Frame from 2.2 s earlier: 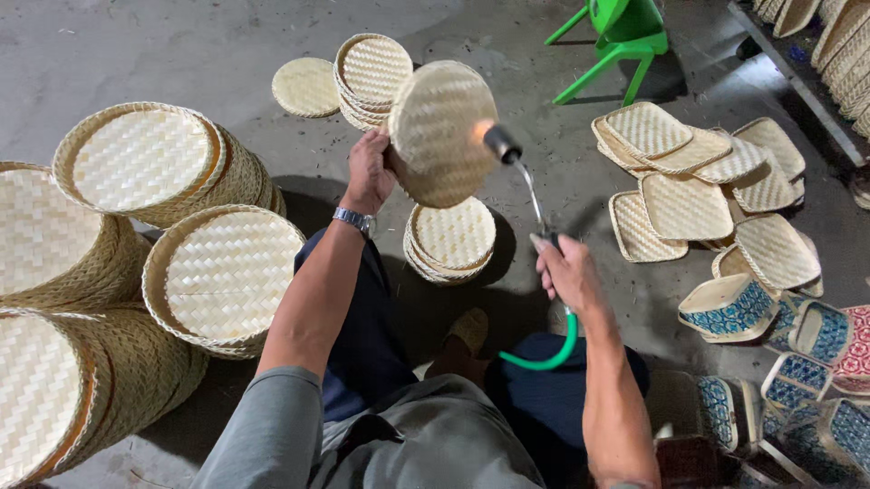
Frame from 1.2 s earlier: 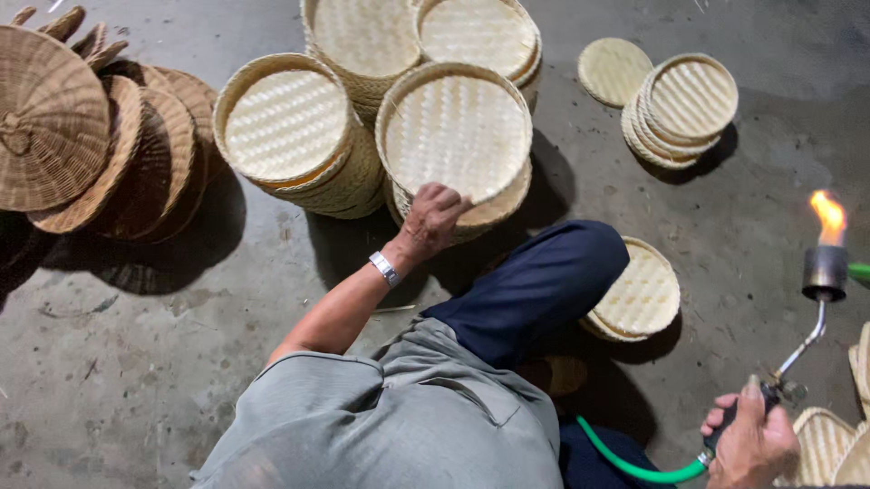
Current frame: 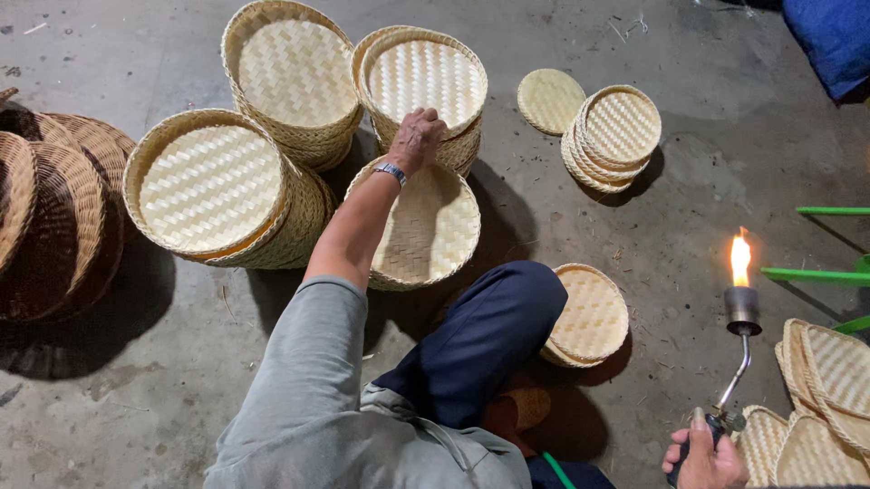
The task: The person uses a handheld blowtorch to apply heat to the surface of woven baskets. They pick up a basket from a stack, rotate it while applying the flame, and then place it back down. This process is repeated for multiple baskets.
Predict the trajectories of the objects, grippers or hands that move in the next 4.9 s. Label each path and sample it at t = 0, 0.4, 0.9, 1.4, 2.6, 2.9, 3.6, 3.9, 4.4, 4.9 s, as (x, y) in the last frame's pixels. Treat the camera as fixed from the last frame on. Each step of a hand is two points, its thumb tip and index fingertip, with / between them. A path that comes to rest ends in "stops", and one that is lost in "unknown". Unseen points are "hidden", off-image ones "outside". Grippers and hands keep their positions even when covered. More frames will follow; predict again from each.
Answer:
blowtorch with green hose: (719, 410) (712, 413) (714, 400) (718, 387) (707, 379) (703, 414) (713, 413) (685, 444) (705, 429) (708, 389)
round woven bamboo tray: (423, 82) (423, 81) (386, 75) stops
round woven bamboo tray: (585, 311) (585, 311) (585, 311) (569, 299) (584, 313) (668, 285) (666, 272) (681, 247) (699, 238) (709, 239)
left hand: (437, 133)/(440, 135) (432, 134)/(437, 130) (606, 224)/(601, 204) (548, 291)/(542, 268) (565, 282)/(556, 284) (613, 256)/(616, 256) (632, 226)/(630, 215) (628, 211)/(628, 199) (637, 207)/(640, 196) (639, 210)/(642, 202)
right hand: (698, 417)/(683, 437) (690, 421)/(676, 435) (688, 406)/(681, 419) (691, 389)/(681, 400) (683, 385)/(673, 397) (688, 419)/(669, 431) (692, 421)/(672, 435) (668, 450)/(644, 467) (686, 434)/(666, 446) (689, 397)/(671, 405)

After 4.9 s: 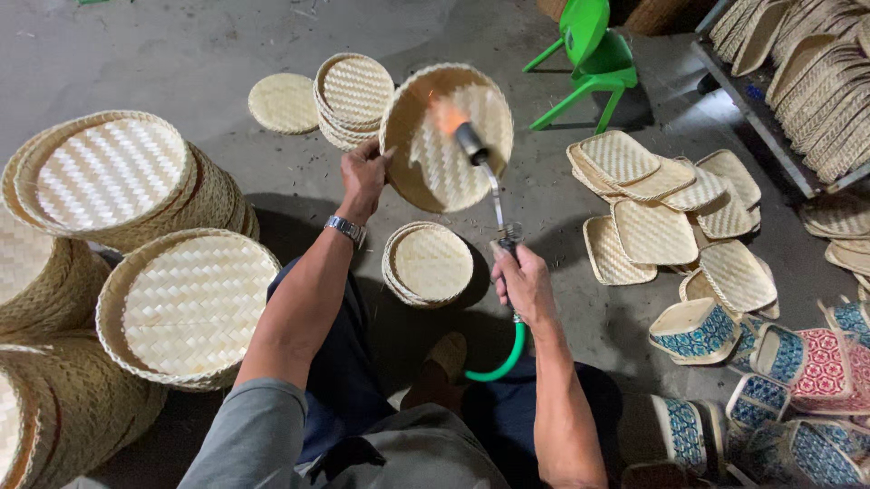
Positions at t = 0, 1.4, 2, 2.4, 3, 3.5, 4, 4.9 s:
blowtorch with green hose: (504, 236) (514, 275) (538, 223) (581, 208) (563, 235) (513, 268) (510, 261) (506, 269)
round woven bamboo tray: (446, 137) (422, 98) (461, 143) (504, 158) (473, 260) (459, 154) (421, 104) (402, 97)
left hand: (393, 147)/(392, 140) (367, 135)/(363, 122) (398, 160)/(401, 158) (444, 204)/(444, 193) (451, 203)/(458, 190) (397, 147)/(403, 142) (354, 126)/(353, 118) (332, 124)/(333, 116)
right hand: (498, 250)/(495, 264) (509, 291)/(512, 310) (517, 235)/(521, 247) (544, 222)/(554, 231) (542, 257)/(553, 263) (513, 280)/(512, 303) (508, 277)/(504, 285) (503, 285)/(509, 306)

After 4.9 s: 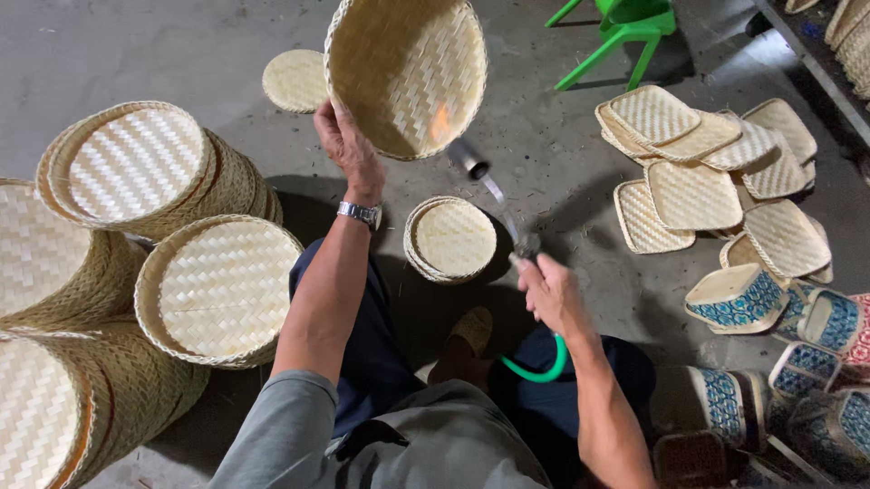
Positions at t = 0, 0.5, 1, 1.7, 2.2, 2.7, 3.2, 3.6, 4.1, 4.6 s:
blowtorch with green hose: (522, 246) (547, 234) (563, 235) (567, 222) (572, 222) (598, 247) (600, 260) (542, 257) (513, 250) (544, 235)
round woven bamboo tray: (405, 71) (409, 77) (421, 99) (436, 134) (434, 149) (445, 148) (389, 173) (415, 179) (439, 155) (454, 148)
left hand: (337, 104)/(338, 97) (335, 102)/(338, 101) (345, 96)/(348, 97) (372, 104)/(370, 104) (387, 117)/(393, 93) (386, 139)/(391, 120) (413, 196)/(415, 192) (408, 146)/(401, 149) (411, 133)/(419, 143) (404, 129)/(408, 136)
right hand: (519, 262)/(526, 284) (545, 249)/(551, 274) (563, 249)/(562, 271) (566, 233)/(565, 254) (574, 235)/(574, 264) (603, 262)/(591, 270) (601, 272)/(589, 280) (538, 275)/(541, 293) (512, 269)/(513, 284) (532, 250)/(532, 269)

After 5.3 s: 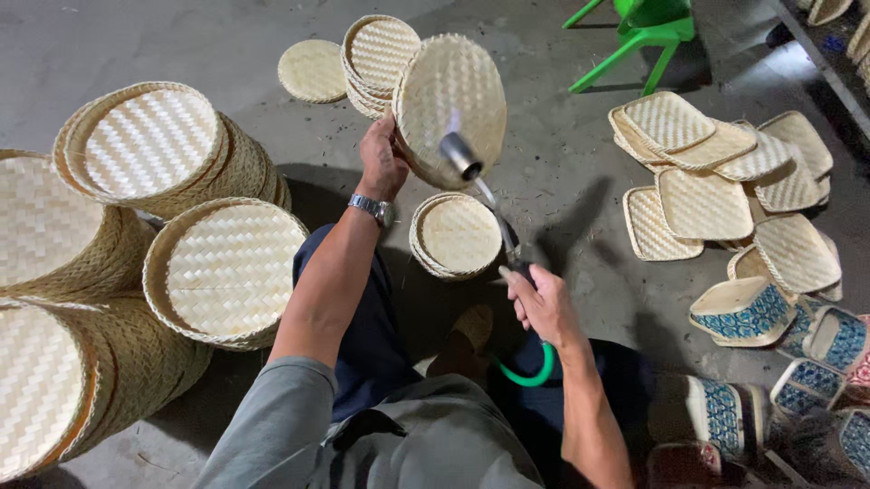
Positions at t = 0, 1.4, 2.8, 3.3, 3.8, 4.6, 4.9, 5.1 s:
blowtorch with green hose: (514, 255) (581, 233) (530, 249) (571, 223) (587, 204) stops
round woven bamboo tray: (450, 111) (449, 89) (444, 98) (454, 112) (367, 79) outside outside outside
left hand: (388, 114)/(396, 114) (367, 98)/(376, 92) (380, 104)/(389, 99) (389, 110)/(388, 117) (365, 123)/(365, 114) (68, 358)/(72, 362) (89, 366)/(88, 364) (106, 361)/(65, 355)
right hand: (510, 274)/(513, 291) (573, 250)/(569, 263) (528, 264)/(535, 287) (558, 235)/(563, 257) (577, 224)/(580, 244) (569, 212)/(573, 238) (560, 211)/(568, 237) (553, 211)/(562, 233)

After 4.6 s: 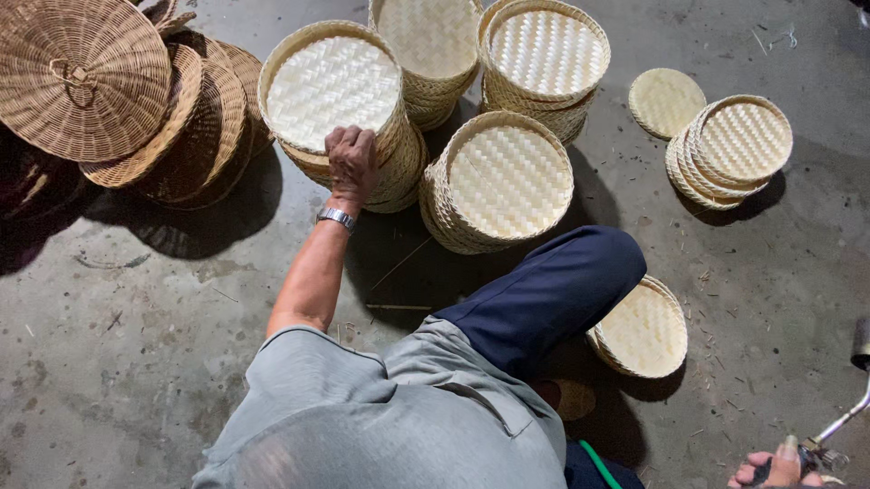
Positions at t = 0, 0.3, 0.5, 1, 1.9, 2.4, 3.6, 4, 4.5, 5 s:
blowtorch with green hose: (820, 441) (816, 443) (814, 448) (804, 446) (765, 421) (770, 438) (729, 388) (789, 389) (778, 409) (746, 406)
round woven bamboo tray: (330, 90) (325, 102) (327, 103) (357, 122) stops
round woven bamboo tray: (642, 327) (642, 327) (642, 327) (642, 327) (632, 307) (705, 306) (809, 239) (788, 239) (800, 234) (798, 208)
left hand: (374, 137)/(373, 141) (370, 150)/(371, 149) (381, 158)/(374, 133) (645, 218)/(672, 179) (577, 350)/(603, 337) (668, 295)/(665, 301) (738, 185)/(753, 192) (737, 183)/(740, 190) (742, 170)/(741, 185) (714, 154)/(725, 158)
right hand: (793, 437)/(760, 456) (781, 426)/(755, 449) (773, 417)/(754, 440) (767, 440)/(759, 455) (731, 418)/(721, 426) (744, 434)/(727, 439) (721, 404)/(695, 419) (766, 400)/(740, 414) (753, 412)/(732, 425) (716, 413)/(697, 419)

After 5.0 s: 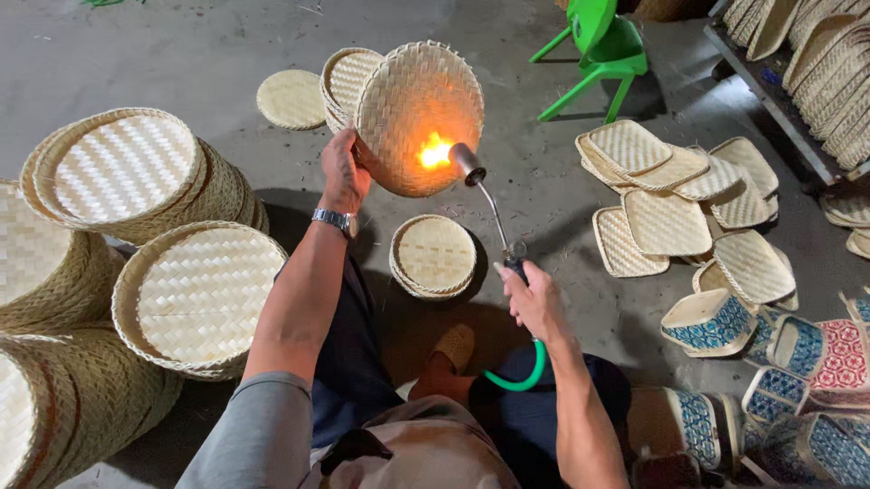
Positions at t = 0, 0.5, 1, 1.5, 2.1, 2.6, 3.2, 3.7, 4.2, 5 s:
blowtorch with green hose: (510, 253) (523, 259) (549, 250) (560, 248) (562, 240) (547, 233) (534, 259) (512, 271) (509, 254) (537, 258)
round woven bamboo tray: (419, 120) (409, 109) (413, 113) (426, 136) (431, 154) (430, 159) (426, 123) (424, 120) (425, 154) (424, 158)
left hand: (350, 129)/(358, 126) (338, 124)/(351, 117) (339, 124)/(352, 118) (354, 122)/(357, 129) (374, 126)/(377, 140) (387, 130)/(391, 147) (359, 131)/(372, 121) (362, 124)/(375, 116) (390, 137)/(401, 138) (410, 148)/(415, 142)
right hand: (503, 274)/(504, 286) (518, 278)/(521, 296) (543, 267)/(543, 286) (556, 263)/(554, 275) (557, 252)/(556, 267) (541, 245)/(542, 264) (530, 275)/(527, 288) (505, 289)/(511, 310) (509, 270)/(508, 287) (532, 273)/(537, 294)

